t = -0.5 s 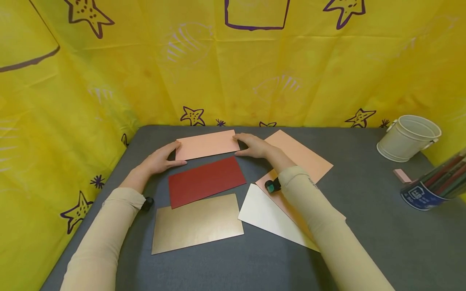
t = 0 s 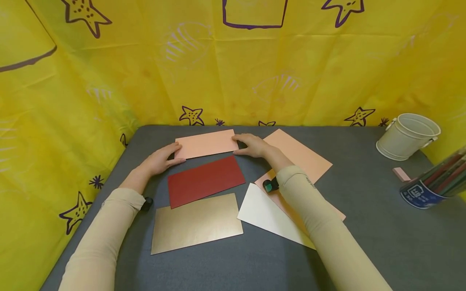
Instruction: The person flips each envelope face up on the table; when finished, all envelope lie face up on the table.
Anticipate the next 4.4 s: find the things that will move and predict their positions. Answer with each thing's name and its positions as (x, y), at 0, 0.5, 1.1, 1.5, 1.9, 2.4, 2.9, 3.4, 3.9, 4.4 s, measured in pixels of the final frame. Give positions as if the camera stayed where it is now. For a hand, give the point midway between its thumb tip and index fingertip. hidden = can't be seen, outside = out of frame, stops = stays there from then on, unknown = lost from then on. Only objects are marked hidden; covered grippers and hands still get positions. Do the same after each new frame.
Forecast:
left hand: (179, 152) (178, 148) (168, 134) (168, 138) (170, 147) (168, 141) (171, 143) (172, 144) (177, 154) (186, 179)
right hand: (230, 145) (230, 142) (231, 134) (231, 138) (232, 146) (230, 144) (232, 145) (233, 145) (234, 150) (227, 170)

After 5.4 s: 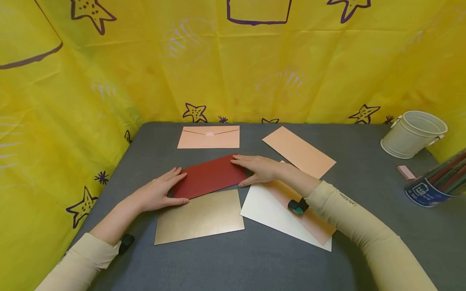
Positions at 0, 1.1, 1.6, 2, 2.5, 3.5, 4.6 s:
dark red envelope: (209, 177) (208, 167) (204, 162) (202, 162) (203, 162) (204, 166) (205, 166)
left hand: (183, 188) (172, 179) (163, 159) (163, 148) (165, 150) (168, 159) (175, 168)
right hand: (233, 174) (233, 164) (231, 158) (230, 159) (235, 163) stops

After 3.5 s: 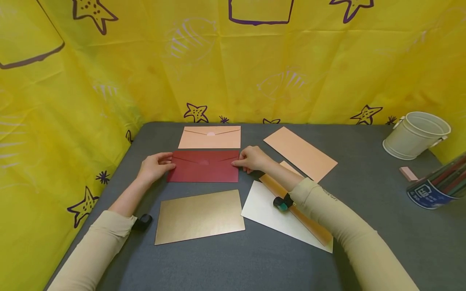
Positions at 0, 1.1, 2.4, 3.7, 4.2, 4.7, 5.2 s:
gold envelope: (201, 217) (201, 217) (201, 216) (199, 211) (197, 197) (192, 201) (194, 204)
left hand: (169, 159) (176, 169) (177, 222) (168, 224) (154, 204) (151, 190) (158, 189)
right hand: (234, 167) (235, 165) (227, 215) (225, 212) (222, 203) (223, 201) (231, 197)

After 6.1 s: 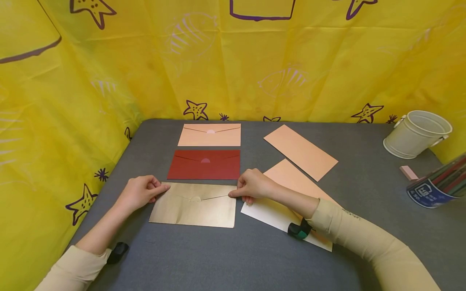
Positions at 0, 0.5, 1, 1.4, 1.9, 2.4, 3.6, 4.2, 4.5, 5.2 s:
pink envelope: (301, 151) (301, 151) (301, 151) (301, 151) (301, 151) (301, 151) (299, 148) (299, 146) (300, 144) (289, 134)
left hand: (159, 191) (159, 191) (178, 179) (217, 169) (259, 151) (270, 143) (271, 141) (271, 131) (266, 136) (252, 136)
right hand: (233, 199) (234, 199) (240, 194) (261, 178) (299, 157) (313, 166) (321, 165) (329, 147) (327, 151) (314, 146)

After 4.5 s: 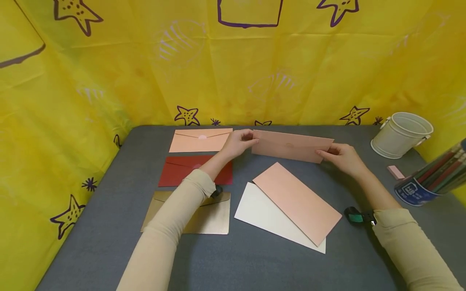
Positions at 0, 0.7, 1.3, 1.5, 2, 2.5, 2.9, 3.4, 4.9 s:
pink envelope: (291, 147) (280, 137) (269, 136) stops
left hand: (257, 139) (244, 140) (237, 140) (237, 141) (236, 147) (238, 146) (240, 147) (260, 170) (264, 188)
right hand: (318, 153) (305, 148) (296, 140) (296, 141) (296, 142) (297, 143) (297, 143) (293, 157) (309, 215)

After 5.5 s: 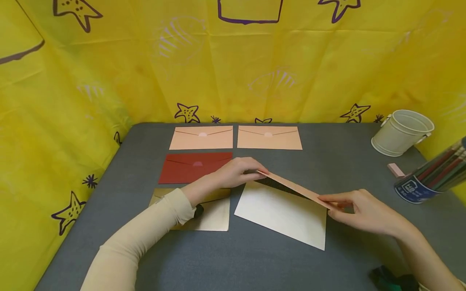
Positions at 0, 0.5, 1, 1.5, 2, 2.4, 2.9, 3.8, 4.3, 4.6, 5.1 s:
pink envelope: (294, 188) (295, 175) (278, 168) (275, 169) stops
left hand: (263, 177) (254, 166) (241, 153) (238, 158) (239, 159) (240, 162) (240, 164) (256, 191) (254, 213) stops
right hand: (321, 207) (330, 182) (310, 166) (303, 163) (304, 162) (304, 161) (304, 161) (306, 170) (298, 217) (302, 228) (303, 228)

